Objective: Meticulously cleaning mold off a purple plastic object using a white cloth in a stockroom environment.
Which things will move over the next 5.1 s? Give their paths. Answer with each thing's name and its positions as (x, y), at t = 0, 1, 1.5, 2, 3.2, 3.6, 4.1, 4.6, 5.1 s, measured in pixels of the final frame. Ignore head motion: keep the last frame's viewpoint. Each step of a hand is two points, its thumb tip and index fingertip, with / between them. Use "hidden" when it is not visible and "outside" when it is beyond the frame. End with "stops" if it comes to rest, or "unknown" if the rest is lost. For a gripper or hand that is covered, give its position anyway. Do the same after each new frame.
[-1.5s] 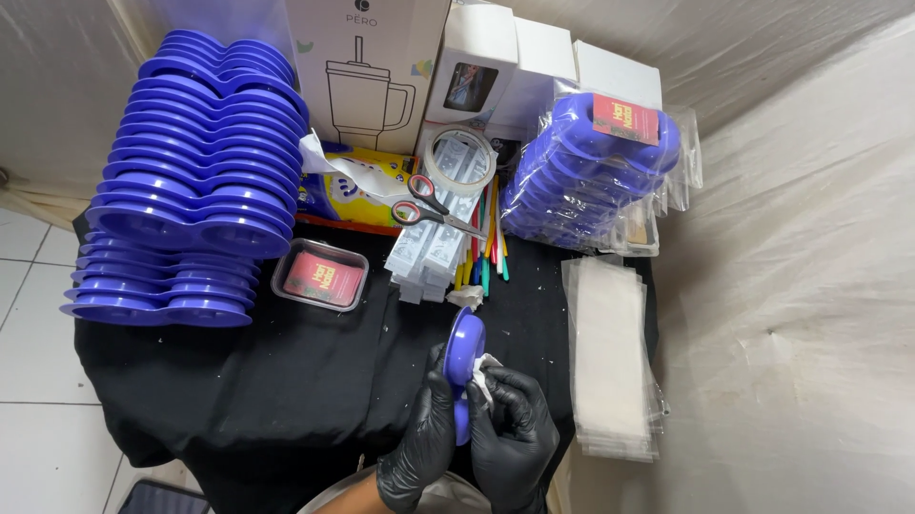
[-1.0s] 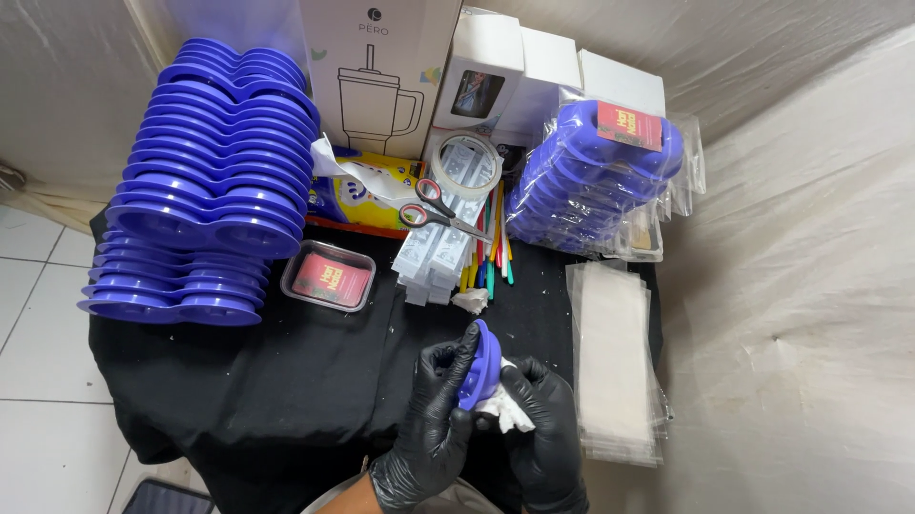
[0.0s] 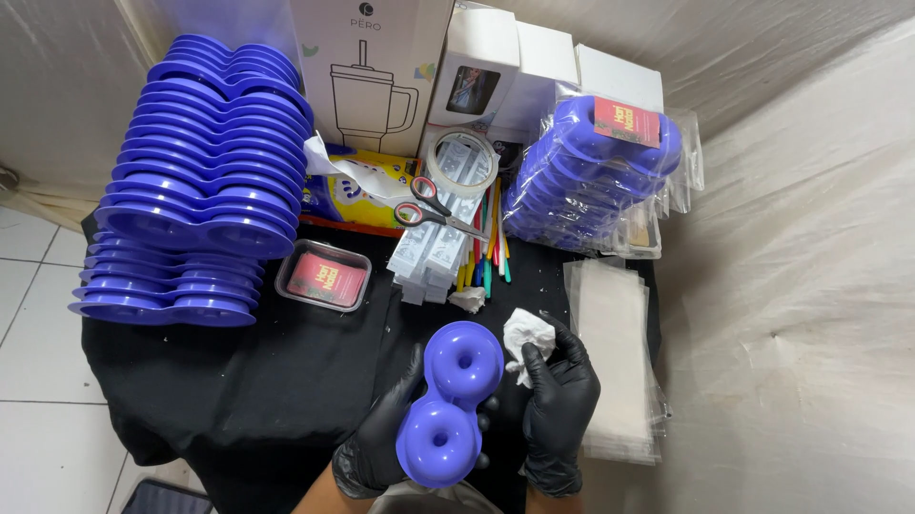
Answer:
purple double donut mold: (450, 403) (455, 421) (447, 403) (455, 402) (452, 383) stops
crumpled white cloth: (526, 340) (477, 361) (487, 405) (527, 367) (533, 343) (481, 347) (479, 358) (479, 372) (468, 374)
left hand: (416, 358)/(484, 391) (445, 388)/(481, 377) (413, 363)/(461, 372) (425, 361)/(473, 386) (426, 367)/(457, 373) (423, 380)/(435, 355) (426, 387)/(437, 359) (427, 386)/(446, 367) (427, 367)/(458, 377)
right hand: (527, 343)/(543, 317) (489, 382)/(484, 367) (505, 410)/(498, 406) (547, 344)/(551, 328) (566, 332)/(569, 322) (471, 376)/(475, 353) (477, 370)/(466, 353) (487, 371)/(486, 340) (498, 365)/(472, 352)

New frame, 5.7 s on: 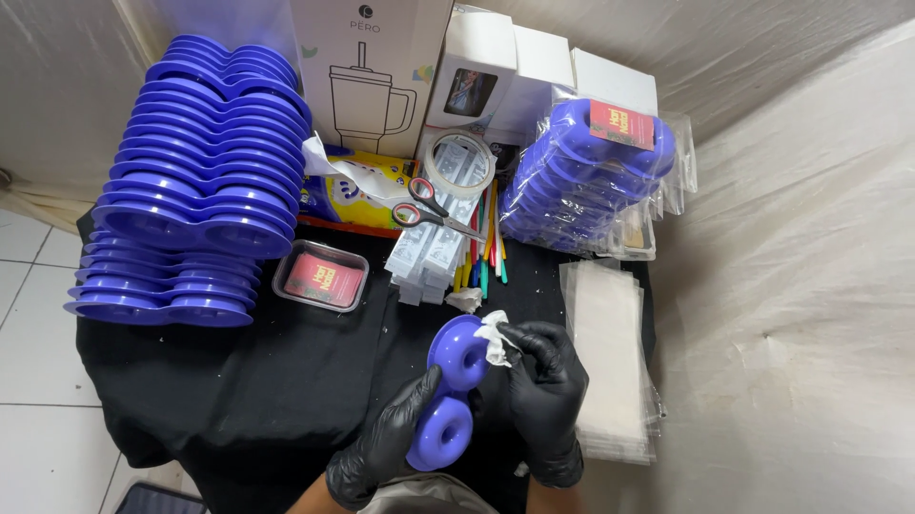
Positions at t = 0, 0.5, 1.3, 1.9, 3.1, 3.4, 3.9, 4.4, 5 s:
purple double donut mold: (449, 393) (442, 395) (450, 403) (447, 409) (451, 385) (461, 391) (456, 400) (448, 385) (466, 404)
crumpled white cloth: (495, 338) (454, 391) (487, 367) (450, 366) (480, 362) (480, 379) (497, 402) (465, 381) (464, 363)
left hand: (430, 410)/(435, 371) (411, 358)/(470, 362) (413, 384)/(449, 375) (413, 373)/(467, 364) (423, 368)/(459, 397) (438, 377)/(477, 399) (428, 364)/(471, 360) (416, 361)/(459, 362) (440, 386)/(458, 440)
right hand: (513, 344)/(508, 330) (483, 407)/(460, 396) (496, 376)/(498, 352) (460, 382)/(452, 358) (478, 370)/(497, 345) (491, 367)/(496, 359) (512, 380)/(510, 374) (474, 386)/(474, 375) (475, 356)/(485, 356)

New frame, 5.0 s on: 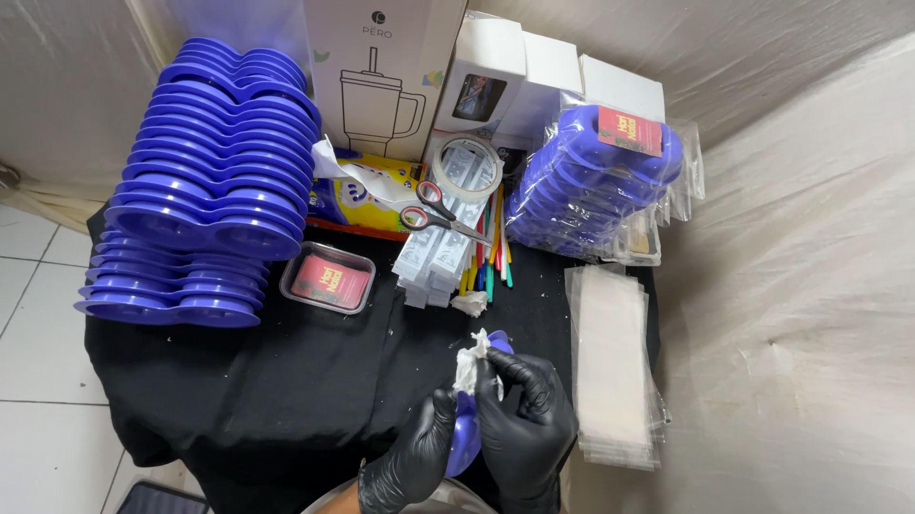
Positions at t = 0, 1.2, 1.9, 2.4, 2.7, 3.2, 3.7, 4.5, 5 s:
purple double donut mold: (470, 405) (458, 389) (452, 380) (436, 361) (444, 368) (412, 358) (422, 366) (444, 372) (427, 363)
crumpled white cloth: (470, 364) (513, 353) (445, 377) (468, 386) (445, 384) (442, 440) (486, 404) (450, 405) (452, 398)
left hand: (445, 387)/(462, 441) (424, 363)/(463, 367) (419, 343)/(456, 372) (402, 353)/(442, 365) (418, 353)/(462, 368) (363, 357)/(444, 343) (383, 367)/(414, 351) (413, 361)/(483, 374) (390, 362)/(458, 347)
right hand: (482, 357)/(491, 357) (536, 351)/(522, 335) (473, 404)/(451, 376) (473, 389)/(469, 370) (463, 405)/(443, 380) (437, 435)/(443, 426) (500, 400)/(484, 401) (471, 432)/(439, 419) (463, 407)/(466, 391)

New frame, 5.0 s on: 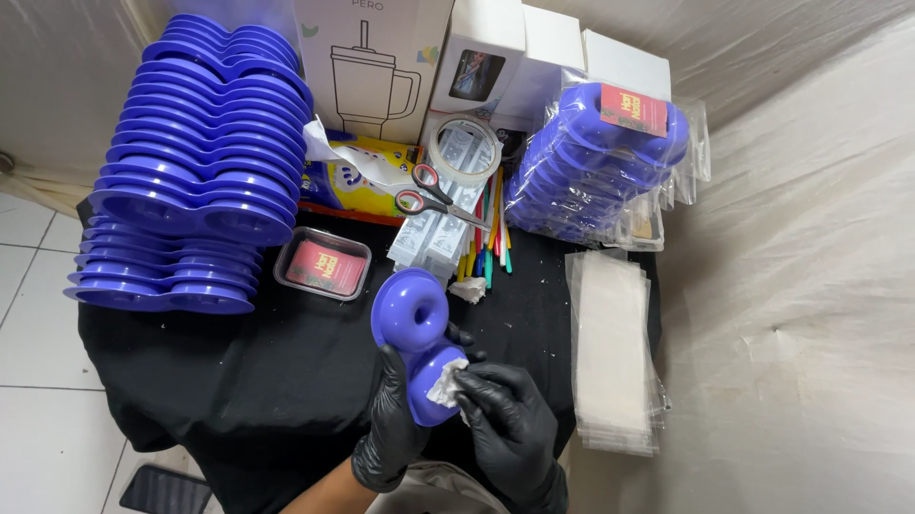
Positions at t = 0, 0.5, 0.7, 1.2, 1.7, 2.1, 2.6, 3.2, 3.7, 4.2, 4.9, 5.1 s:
purple double donut mold: (423, 348) (425, 355) (428, 351) (417, 344) (413, 340) (403, 339) (419, 340) (422, 343) (444, 364) (466, 381) (453, 371) (450, 378)
crumpled white cloth: (448, 384) (451, 412) (476, 412) (410, 390) (486, 378) (453, 379) (483, 351) (437, 420) (436, 410) (510, 310) (459, 384) (539, 339)
left hand: (386, 347)/(455, 333) (389, 356)/(455, 341) (391, 338)/(459, 331) (387, 339)/(444, 344) (366, 333)/(432, 313) (354, 337)/(443, 320) (370, 336)/(413, 318) (357, 374)/(446, 322) (382, 388)/(456, 344) (445, 371)/(472, 350) (431, 349)/(476, 331) (427, 388)/(443, 357)
right hand: (458, 393)/(461, 377) (443, 404)/(446, 396) (469, 399)/(470, 401) (434, 424)/(419, 387) (482, 380)/(492, 373) (462, 393)/(459, 383) (499, 366)/(492, 352) (429, 421)/(436, 420) (441, 394)/(449, 404) (520, 337)/(516, 331) (483, 378)/(472, 380) (555, 353)/(550, 344)

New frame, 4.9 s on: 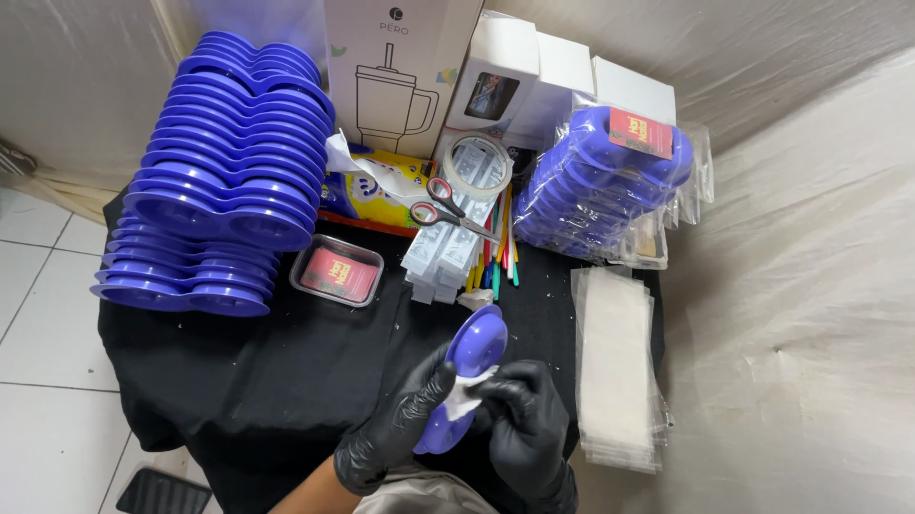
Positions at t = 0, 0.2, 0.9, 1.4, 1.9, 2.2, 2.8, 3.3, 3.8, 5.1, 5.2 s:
purple double donut mold: (462, 380) (457, 388) (446, 358) (459, 369) (460, 372) (457, 369) (462, 376) (460, 374) (464, 382) (470, 377) (475, 377)
crumpled white cloth: (467, 393) (546, 351) (504, 359) (491, 317) (492, 349) (479, 378) (463, 343) (512, 346) (473, 338) (472, 377) (478, 370)
left hand: (442, 357)/(484, 342) (434, 397)/(451, 367) (429, 380)/(424, 336) (446, 390)/(446, 353) (455, 402)/(446, 358) (446, 397)/(440, 354) (443, 350)/(487, 357) (435, 337)/(496, 365) (439, 347)/(488, 342) (445, 347)/(486, 339) (450, 354)/(486, 341)
right hand: (491, 388)/(480, 389) (562, 365)/(557, 357) (512, 370)/(518, 374) (483, 367)/(490, 332) (477, 361)/(483, 349) (475, 375)/(477, 365) (474, 395)/(452, 382) (528, 381)/(514, 374) (476, 382)/(466, 365) (481, 382)/(481, 370) (481, 377)/(488, 367)

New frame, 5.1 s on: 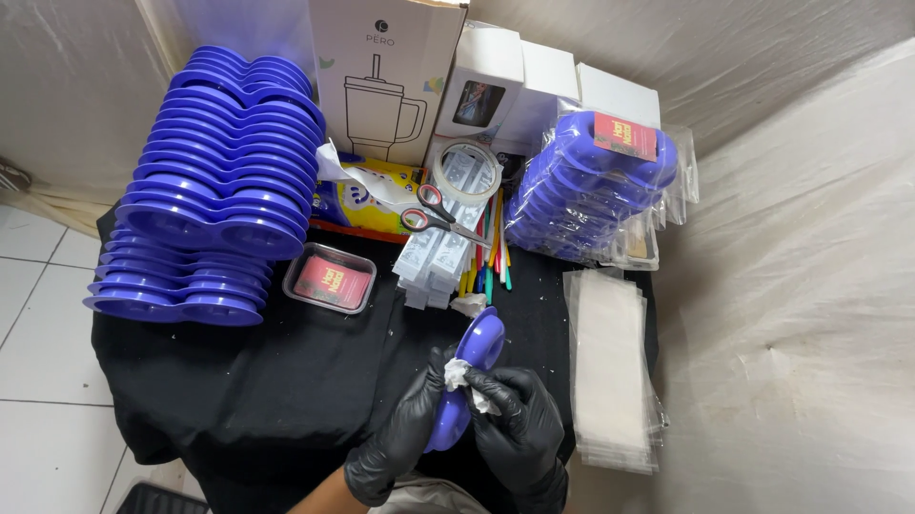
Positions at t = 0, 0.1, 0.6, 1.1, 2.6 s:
purple double donut mold: (463, 381) (468, 381) (456, 379) (450, 363) (463, 354)
crumpled white cloth: (463, 381) (469, 374) (447, 379) (446, 426) (477, 364)
left hand: (437, 352)/(479, 343) (442, 359)/(479, 346) (422, 351)/(475, 344) (395, 334)/(462, 335) (449, 351)/(464, 351)
right hand: (473, 386)/(472, 374) (472, 381)/(479, 371) (475, 391)/(455, 373) (463, 438)/(451, 428) (490, 370)/(495, 358)

